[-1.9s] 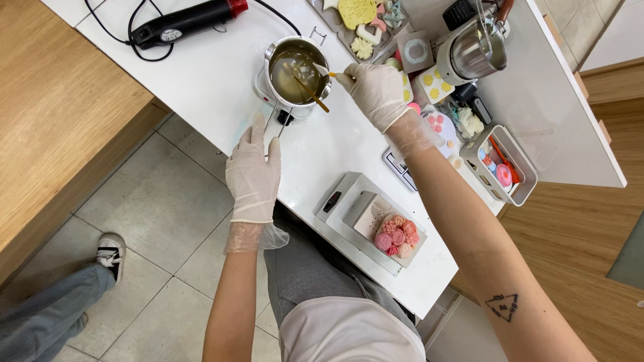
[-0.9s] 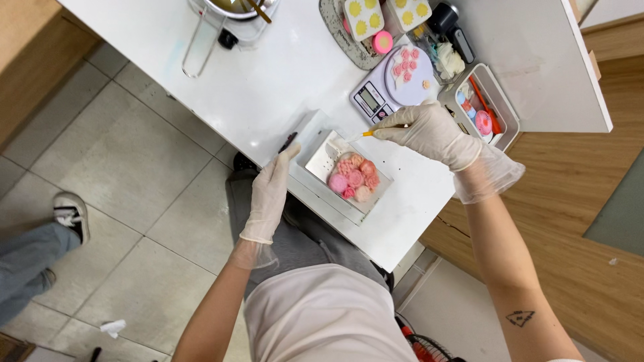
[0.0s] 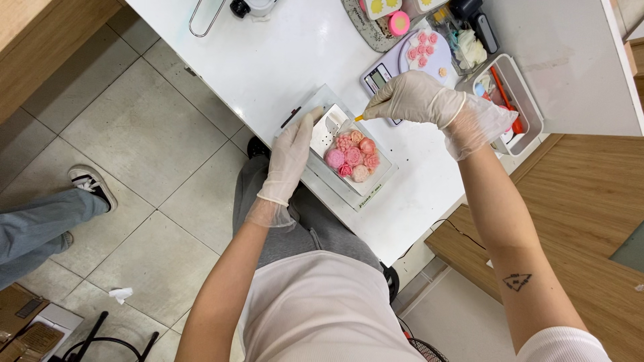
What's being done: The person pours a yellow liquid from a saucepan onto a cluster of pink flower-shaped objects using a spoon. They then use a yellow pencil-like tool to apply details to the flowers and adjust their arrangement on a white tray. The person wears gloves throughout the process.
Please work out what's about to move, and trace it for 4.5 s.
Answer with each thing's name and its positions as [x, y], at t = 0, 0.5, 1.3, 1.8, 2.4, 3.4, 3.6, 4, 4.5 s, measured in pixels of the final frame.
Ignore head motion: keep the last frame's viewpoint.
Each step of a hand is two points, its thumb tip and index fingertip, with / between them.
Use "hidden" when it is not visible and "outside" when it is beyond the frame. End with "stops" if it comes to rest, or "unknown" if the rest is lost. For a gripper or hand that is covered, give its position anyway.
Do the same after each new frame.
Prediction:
yellow-handled craft knife: [360, 118] [353, 121] [350, 114] [348, 108] [351, 111] outside outside stops
left hand: [309, 118]/[321, 111] [309, 112]/[324, 104] [312, 108]/[327, 102] [314, 107]/[329, 101] [311, 100]/[332, 103] [315, 95]/[336, 106] stops
right hand: [367, 120]/[371, 111] [363, 121]/[367, 113] [354, 118]/[367, 108] [352, 113]/[366, 105] [357, 117]/[364, 113] outside outside outside outside

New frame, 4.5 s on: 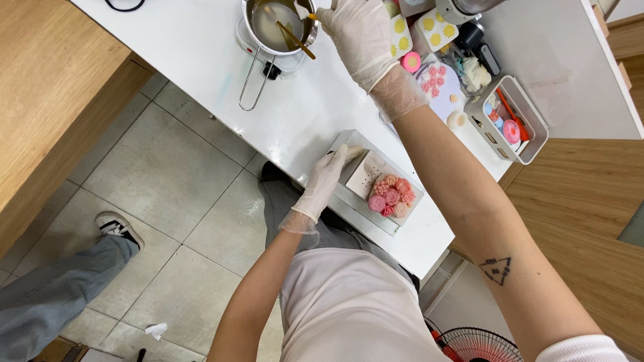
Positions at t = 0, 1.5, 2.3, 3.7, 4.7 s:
yellow-handled craft knife: [314, 16] [454, 146] [491, 191] [293, 46] [298, 58]
left hand: [343, 146]/[358, 149] [366, 220]/[350, 172] [371, 213]/[355, 174] [259, 52]/[286, 80] [260, 49]/[287, 75]
right hand: [327, 23]/[319, 10] [456, 157]/[454, 140] [494, 200]/[482, 191] [297, 69]/[300, 38] [303, 60]/[305, 77]

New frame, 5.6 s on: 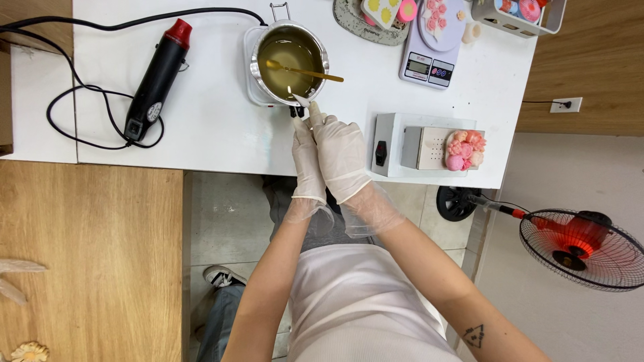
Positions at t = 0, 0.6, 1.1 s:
yellow-handled craft knife: [311, 110] [379, 154] [440, 190]
left hand: [297, 122]/[321, 123] [293, 126]/[318, 126] [274, 153]/[270, 152]
right hand: [321, 131]/[317, 101] [382, 167]/[383, 143] [440, 200]/[444, 182]

